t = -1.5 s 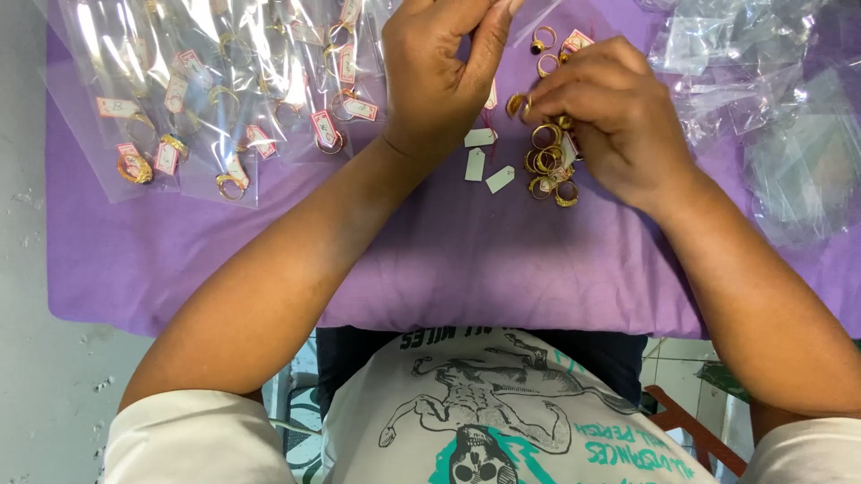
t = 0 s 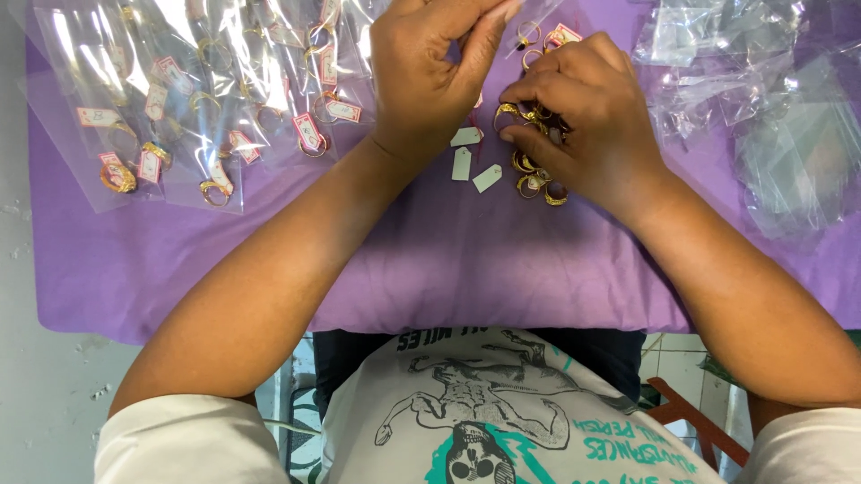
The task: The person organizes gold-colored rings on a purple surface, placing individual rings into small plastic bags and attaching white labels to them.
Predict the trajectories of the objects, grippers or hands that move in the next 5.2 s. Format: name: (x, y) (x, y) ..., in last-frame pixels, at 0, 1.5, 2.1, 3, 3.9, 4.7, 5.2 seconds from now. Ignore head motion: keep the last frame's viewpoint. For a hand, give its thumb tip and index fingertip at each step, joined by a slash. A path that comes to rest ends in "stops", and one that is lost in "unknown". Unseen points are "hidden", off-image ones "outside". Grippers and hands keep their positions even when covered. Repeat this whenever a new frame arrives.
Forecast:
gold ring with tag: (509, 116) (568, 91) (562, 96) (569, 91) (546, 67) (506, 73) (394, 68)
small clear plastic bag: (530, 19) (542, 40) (563, 36) (554, 39) (578, 62) (523, 64) (398, 38)
left hand: outside/(477, 53) (542, 66)/(551, 62) (538, 65)/(536, 81) (540, 70)/(516, 94) (570, 88)/(554, 20) (529, 63)/(528, 57) (385, 37)/(367, 54)
right hand: (494, 128)/(505, 102) (559, 92)/(581, 71) (561, 90)/(564, 58) (583, 55)/(576, 73) (613, 68)/(620, 63) (617, 107)/(660, 48) (607, 83)/(614, 60)

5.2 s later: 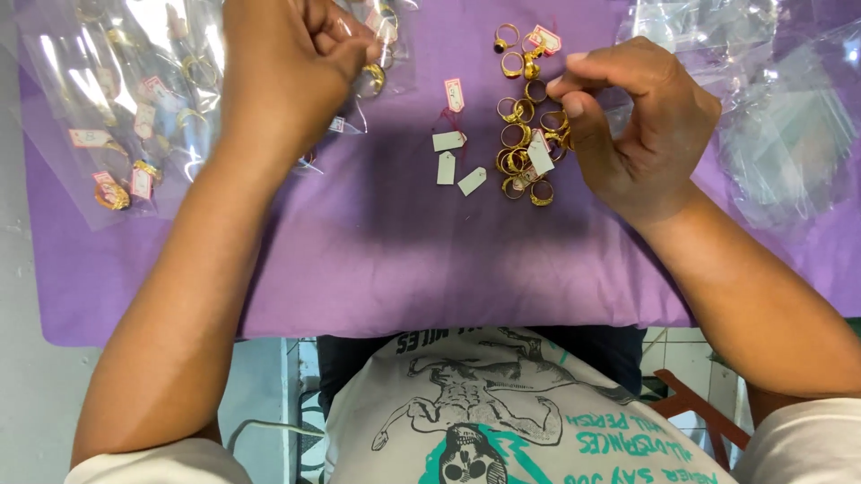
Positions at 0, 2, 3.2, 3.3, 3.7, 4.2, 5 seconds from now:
left hand: (362, 48)/(344, 66) (519, 73)/(533, 25) (522, 81)/(515, 101) (523, 82)/(522, 96) (524, 76)/(528, 101) (542, 86)/(526, 107) (540, 89)/(531, 96)

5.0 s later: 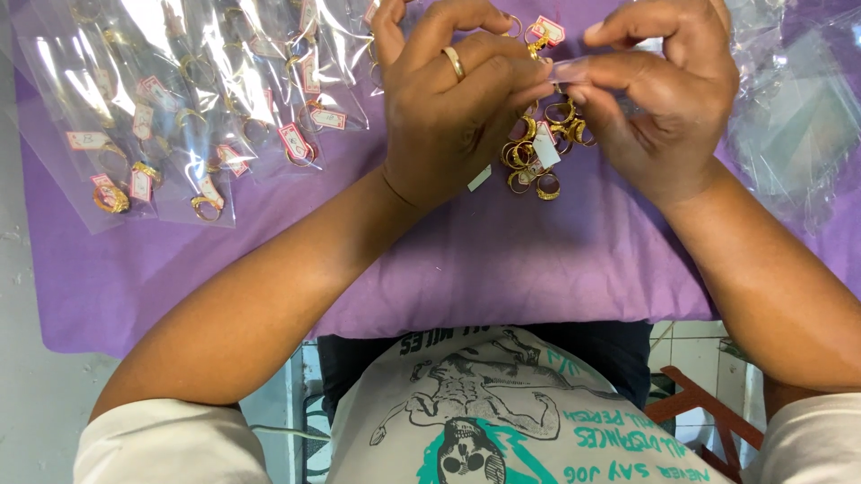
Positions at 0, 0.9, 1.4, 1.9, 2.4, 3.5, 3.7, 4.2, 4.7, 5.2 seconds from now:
small clear plastic bag: (570, 74) (563, 118) (569, 110) (578, 106) (568, 114) hidden hidden hidden hidden hidden
left hand: (546, 74)/(536, 82) (531, 93)/(565, 54) (535, 92)/(541, 67) (537, 90)/(544, 91) (520, 92)/(525, 92) (457, 19)/(468, 42) stops
right hand: (575, 85)/(565, 70) (533, 95)/(517, 110) (522, 132)/(536, 77) (524, 142)/(535, 104) (531, 117)/(531, 107) (521, 121)/(537, 113) (541, 93)/(551, 95) (566, 76)/(555, 94) (562, 82)/(559, 89) (519, 138)/(542, 123)

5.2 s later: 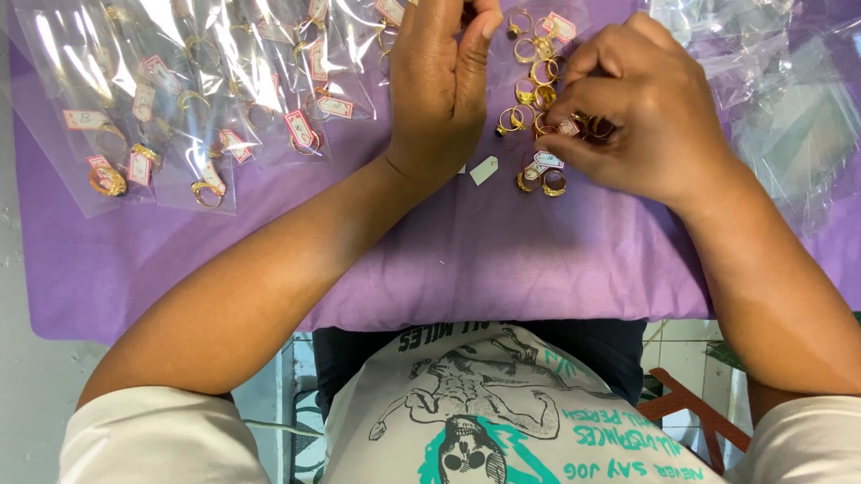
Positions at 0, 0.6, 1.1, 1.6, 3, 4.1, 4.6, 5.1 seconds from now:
small clear plastic bag: hidden hidden hidden (570, 57) (587, 53) (603, 54) (584, 70) (570, 87)
wide gold ring with tag: (552, 126) (604, 63) (684, 6) (608, 40) (541, 94) (556, 76) hidden hidden
left hand: (484, 12)/(491, 37) (487, 13)/(493, 34) (506, 21)/(512, 45) (517, 23)/(522, 52) (541, 51)/(560, 50) (554, 62)/(545, 78) (574, 88)/(572, 65) (560, 88)/(555, 84)
right hand: (529, 133)/(553, 119) (614, 75)/(616, 67) (692, 12)/(674, 14) (622, 46)/(616, 52) (631, 34)/(621, 47) (654, 30)/(644, 43) (606, 53)/(610, 57) (580, 87)/(590, 81)

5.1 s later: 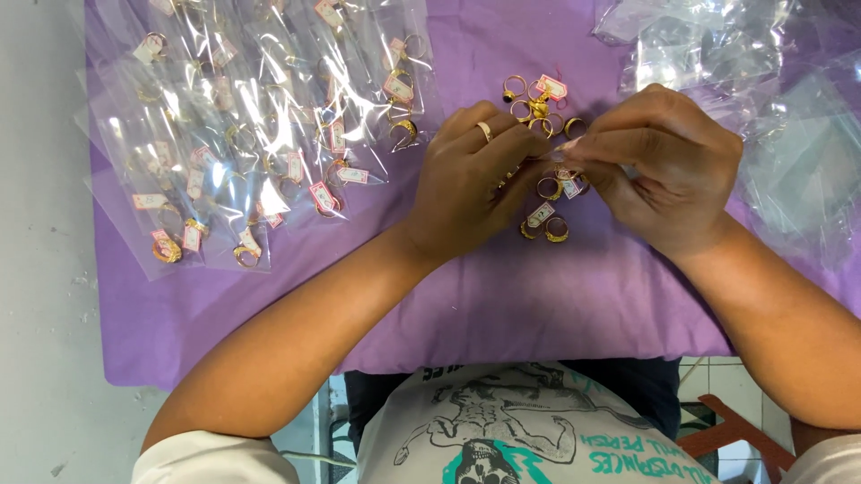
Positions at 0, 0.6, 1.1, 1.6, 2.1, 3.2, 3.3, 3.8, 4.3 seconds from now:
small clear plastic bag: (556, 153) (553, 155) (551, 148) (541, 133) (544, 126) (402, 125) (392, 122) stops
wide gold ring with tag: hidden hidden hidden hidden (547, 150) (409, 156) (386, 154) stops
left hand: (546, 155)/(542, 152) (547, 155)/(543, 153) (540, 152)/(544, 147) (545, 147)/(550, 113) (535, 131)/(540, 131) (370, 129)/(350, 88) (377, 127)/(333, 59) (417, 136)/(460, 122) (461, 155)/(490, 112)
right hand: (564, 154)/(572, 150) (567, 154)/(570, 157) (560, 158)/(568, 144) (560, 147)/(564, 119) (553, 135)/(608, 58) (554, 137)/(591, 61) (555, 136)/(588, 65) (558, 140)/(568, 81) (580, 129)/(582, 83)

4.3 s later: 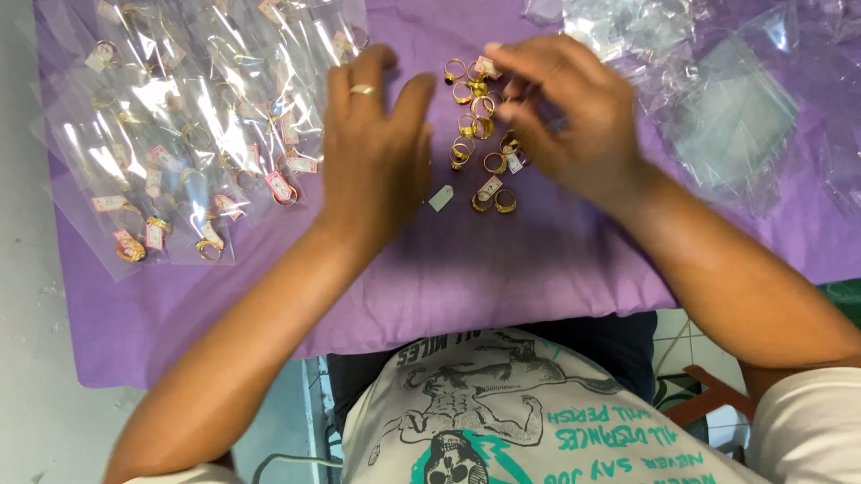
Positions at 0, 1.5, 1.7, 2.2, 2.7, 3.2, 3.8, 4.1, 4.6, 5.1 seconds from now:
small clear plastic bag: hidden (764, 43) (583, 109) (499, 104) (504, 116) (483, 106) (483, 111) (490, 105) (498, 98) (493, 98)
left hand: (403, 132)/(422, 87) (472, 115)/(482, 79) (476, 109)/(474, 55) (445, 98)/(448, 129) (450, 104)/(461, 108) (452, 95)/(474, 75) (496, 127)/(472, 83) (476, 112)/(470, 100) (465, 95)/(460, 100) (460, 96)/(459, 98)
right hand: (502, 96)/(497, 52) (805, 13)/(770, 14) outside/(602, 27) (536, 46)/(542, 24) (633, 215)/(634, 244) (479, 105)/(489, 97) (493, 109)/(515, 109) (496, 109)/(514, 109) (484, 131)/(532, 94) (474, 131)/(485, 95)

